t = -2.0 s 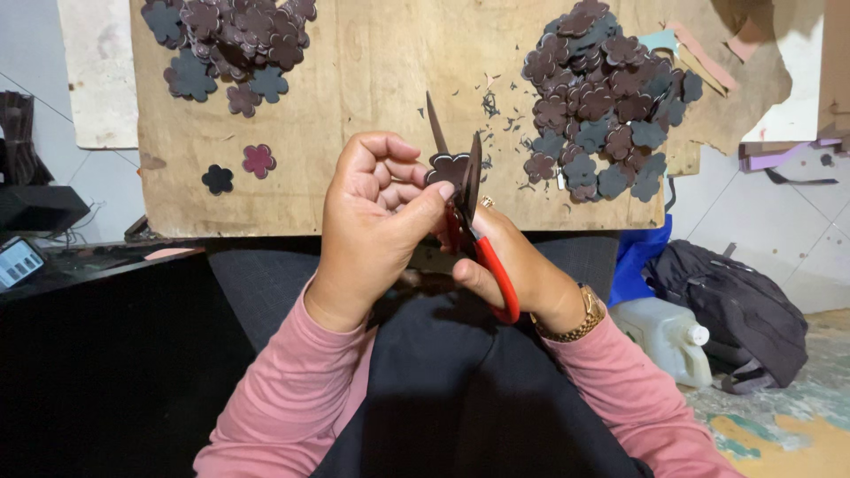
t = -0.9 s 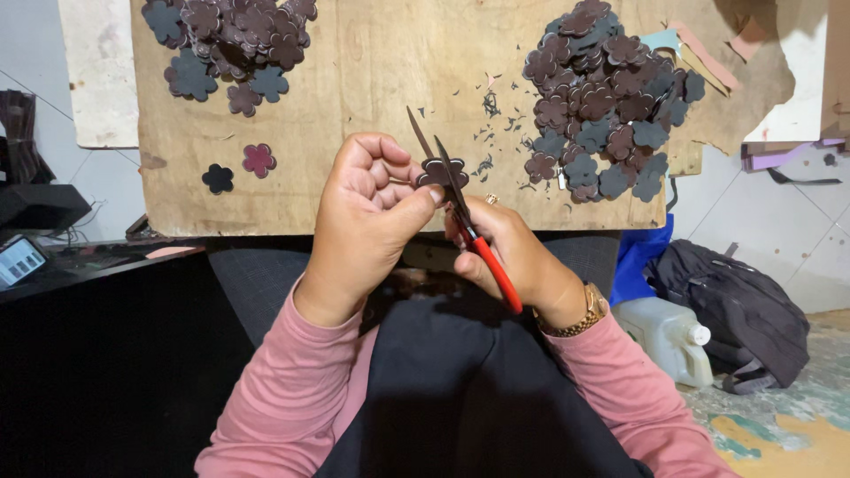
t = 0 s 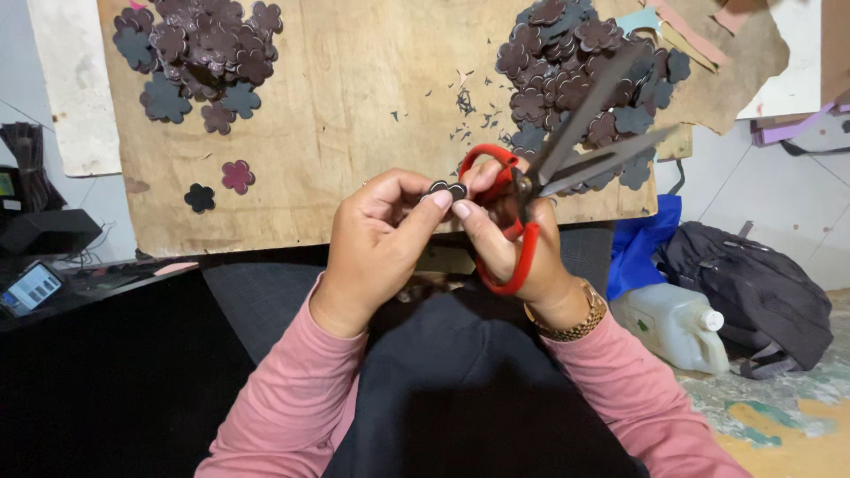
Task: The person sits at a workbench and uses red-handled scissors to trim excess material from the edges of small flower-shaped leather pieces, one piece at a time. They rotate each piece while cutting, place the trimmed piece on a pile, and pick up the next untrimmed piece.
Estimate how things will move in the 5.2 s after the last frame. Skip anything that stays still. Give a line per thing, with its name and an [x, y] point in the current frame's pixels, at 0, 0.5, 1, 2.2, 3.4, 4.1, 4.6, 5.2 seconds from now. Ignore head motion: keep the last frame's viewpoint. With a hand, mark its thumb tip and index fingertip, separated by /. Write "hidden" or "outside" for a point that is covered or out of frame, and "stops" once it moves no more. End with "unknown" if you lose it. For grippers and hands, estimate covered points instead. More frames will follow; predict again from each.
red-handled scissors: [526, 185] [600, 161] [463, 220] [448, 243] [446, 236] [504, 174] [549, 124] [420, 120]
dark brown leather flower: [448, 193] [420, 180] [396, 171] [416, 195] [417, 182] [431, 182] [425, 180] [345, 175]
left hand: [441, 200]/[445, 197] [416, 184]/[423, 180] [392, 188]/[388, 147] [397, 208]/[373, 190] [400, 199]/[370, 176] [425, 199]/[415, 195] [421, 188]/[423, 179] [349, 181]/[345, 169]
right hand: [463, 210]/[480, 186] [505, 191]/[524, 174] [440, 264]/[433, 218] [436, 303]/[420, 250] [452, 288]/[418, 230] [443, 193]/[461, 166] [469, 162]/[481, 142] [440, 140]/[452, 103]

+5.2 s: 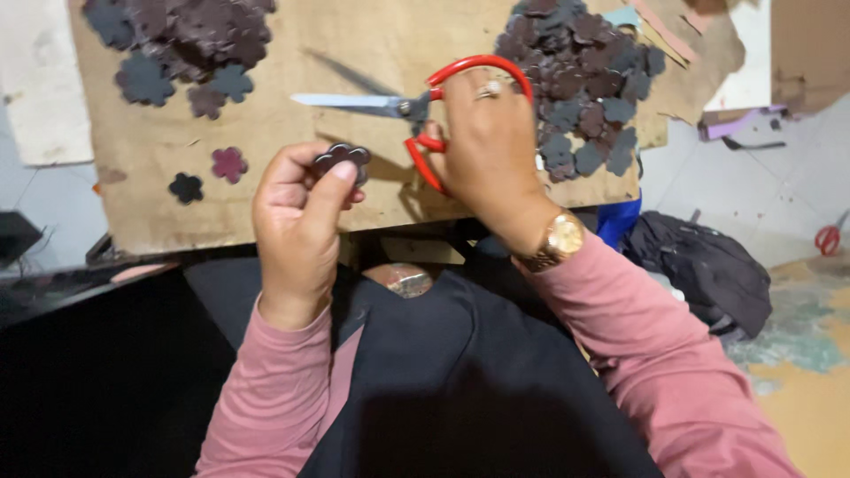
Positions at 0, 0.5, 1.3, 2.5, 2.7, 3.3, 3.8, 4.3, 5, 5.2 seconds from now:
red-handled scissors: [413, 108] [391, 127] [472, 216] [451, 254] [453, 254] [451, 240] [445, 267] [447, 259] [445, 249] [467, 220]
dark brown leather flower: [341, 162] [372, 168] [399, 168] [423, 203] [423, 203] [423, 187] [408, 203] [415, 205] [415, 200] [409, 187]
left hand: [346, 168]/[342, 155] [376, 177]/[374, 160] [394, 178]/[400, 156] [411, 224]/[401, 216] [411, 224]/[400, 213] [422, 213]/[425, 204] [395, 225]/[400, 224] [402, 228]/[402, 231] [406, 218]/[403, 218] [399, 209]/[400, 206]
right hand: [432, 128]/[445, 90] [427, 128]/[432, 111] [465, 256]/[438, 203] [463, 297]/[421, 266] [463, 297]/[421, 268] [454, 277]/[426, 264] [464, 312]/[422, 280] [457, 300]/[444, 292] [452, 293]/[439, 278] [450, 266]/[436, 246]

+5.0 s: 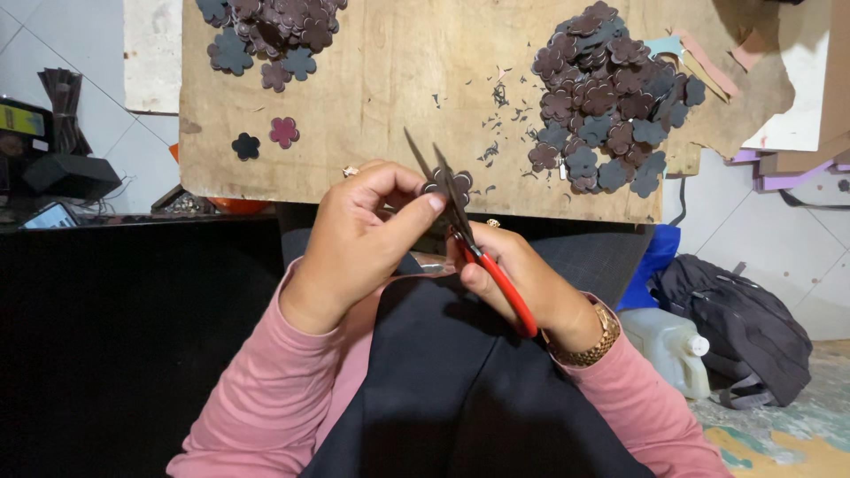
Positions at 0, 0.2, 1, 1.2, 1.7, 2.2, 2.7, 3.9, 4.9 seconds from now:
red-handled scissors: [466, 238] [491, 214] [580, 172] [598, 135] [470, 224] [468, 229] [467, 227] [461, 239] [461, 240]
dark brown leather flower: [446, 187] [442, 174] [469, 187] [446, 175] [427, 173] [432, 179] [437, 180] [430, 194] [438, 196]
left hand: [435, 202]/[433, 202] [430, 193]/[432, 191] [457, 193]/[460, 190] [439, 181]/[441, 176] [429, 180]/[430, 166] [431, 194]/[402, 171] [433, 194]/[399, 171] [417, 208]/[403, 148] [420, 205]/[394, 134]
right hand: [465, 275]/[458, 266] [468, 253]/[459, 236] [498, 197]/[519, 181] [521, 164]/[534, 154] [447, 268]/[445, 217] [452, 270]/[442, 231] [463, 260]/[451, 247] [459, 275]/[456, 267] [465, 277]/[453, 268]

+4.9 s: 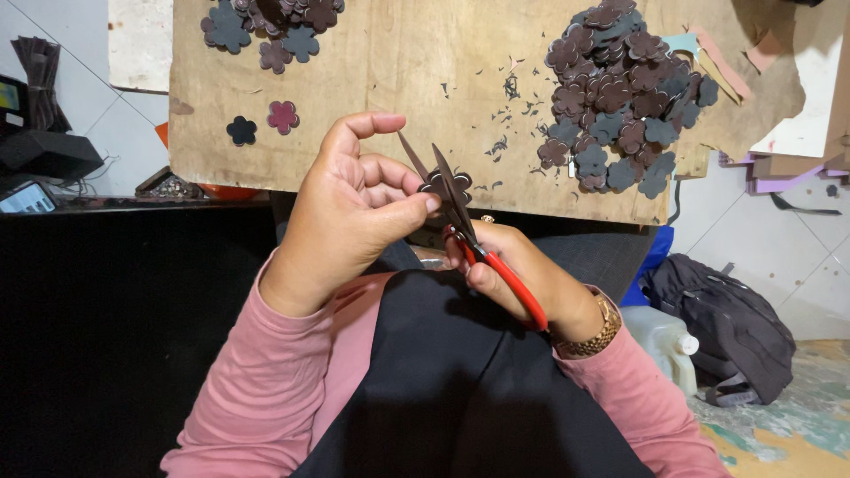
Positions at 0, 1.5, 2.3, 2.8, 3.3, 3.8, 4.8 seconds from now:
red-handled scissors: [467, 236] [597, 166] [566, 196] [576, 173] [522, 189] [478, 222] [479, 226]
dark brown leather flower: [445, 190] [480, 192] [470, 190] [475, 191] [456, 171] [450, 165] [463, 180]
left hand: [427, 199]/[400, 122] [470, 198]/[473, 199] [474, 191]/[476, 195] [473, 201]/[484, 186] [444, 180]/[427, 126] [440, 180]/[402, 109] [451, 191]/[418, 122]
right hand: [473, 275]/[457, 265] [515, 196]/[533, 182] [490, 206]/[516, 188] [500, 202]/[515, 183] [480, 229]/[478, 205] [442, 273]/[448, 212] [463, 264]/[451, 219]

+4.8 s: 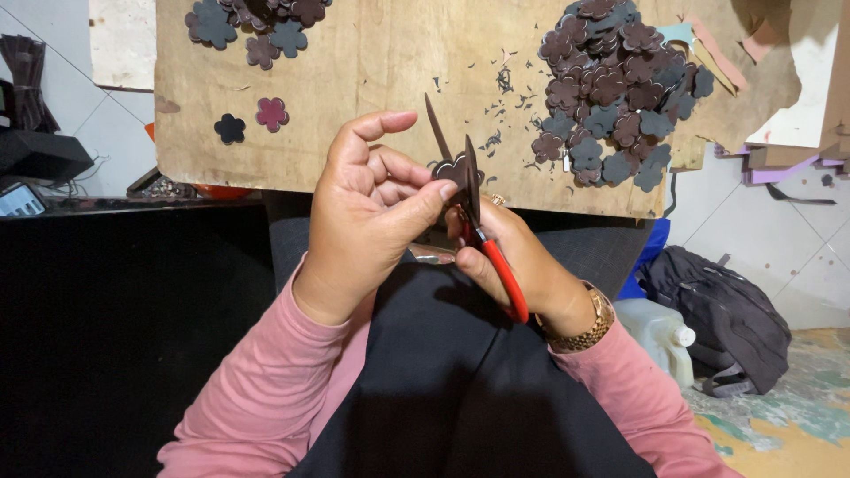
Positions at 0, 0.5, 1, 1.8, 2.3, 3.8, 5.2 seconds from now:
red-handled scissors: [473, 223] [528, 186] [558, 182] [544, 180] [470, 208] [469, 214] [466, 213]
dark brown leather flower: [456, 177] [452, 166] [463, 183] [452, 171] [444, 155] [433, 169] [437, 173]
left hand: [444, 188]/[410, 118] [439, 182]/[408, 117] [458, 194]/[458, 181] [446, 179]/[442, 162] [430, 170]/[429, 159] [434, 181]/[437, 157] [444, 179]/[433, 171]
right hand: [457, 262]/[444, 217] [479, 224]/[474, 202] [485, 203]/[499, 187] [479, 211]/[491, 191] [484, 239]/[439, 253] [460, 259]/[436, 227] [460, 247]/[440, 231]

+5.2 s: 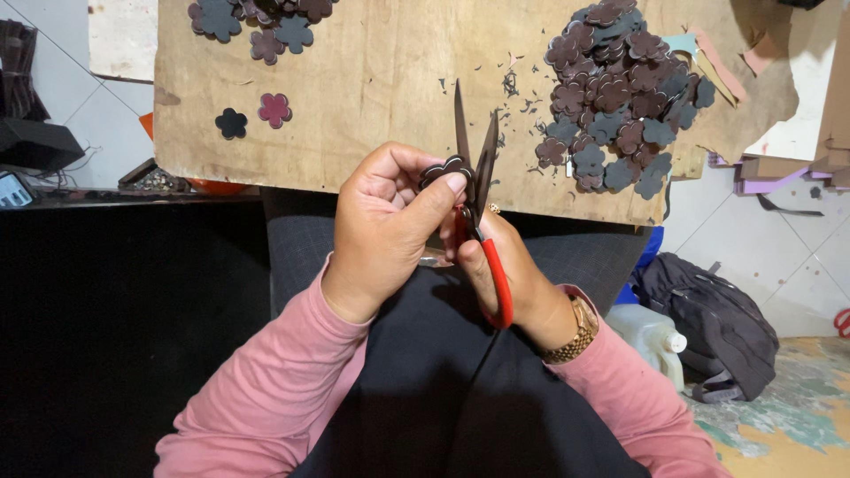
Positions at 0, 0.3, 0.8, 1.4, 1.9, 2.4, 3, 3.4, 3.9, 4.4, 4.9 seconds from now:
red-handled scissors: [473, 218] [476, 218] [474, 227] [470, 224] [470, 223] [534, 197] [575, 183] [545, 199] [557, 190] [484, 206] [476, 226]
dark brown leather flower: [446, 177] [448, 175] [437, 176] [428, 169] [428, 164] [452, 177] [469, 194] [468, 193] [461, 183] [423, 148] [392, 116]
left hand: [453, 183]/[442, 174] [454, 182]/[446, 171] [445, 186]/[429, 154] [436, 187]/[413, 140] [429, 182]/[410, 141] [439, 183]/[440, 169] [463, 200]/[458, 185] [458, 197]/[459, 180] [450, 190]/[454, 173] [412, 158]/[409, 139] [377, 125]/[370, 108]
right hand: [468, 252]/[445, 234] [472, 251]/[450, 238] [469, 257]/[461, 250] [461, 261]/[457, 248] [461, 264]/[452, 243] [480, 230]/[489, 217] [504, 199]/[521, 186] [478, 223]/[501, 202] [489, 211]/[513, 199] [488, 240]/[458, 250] [506, 237]/[469, 286]

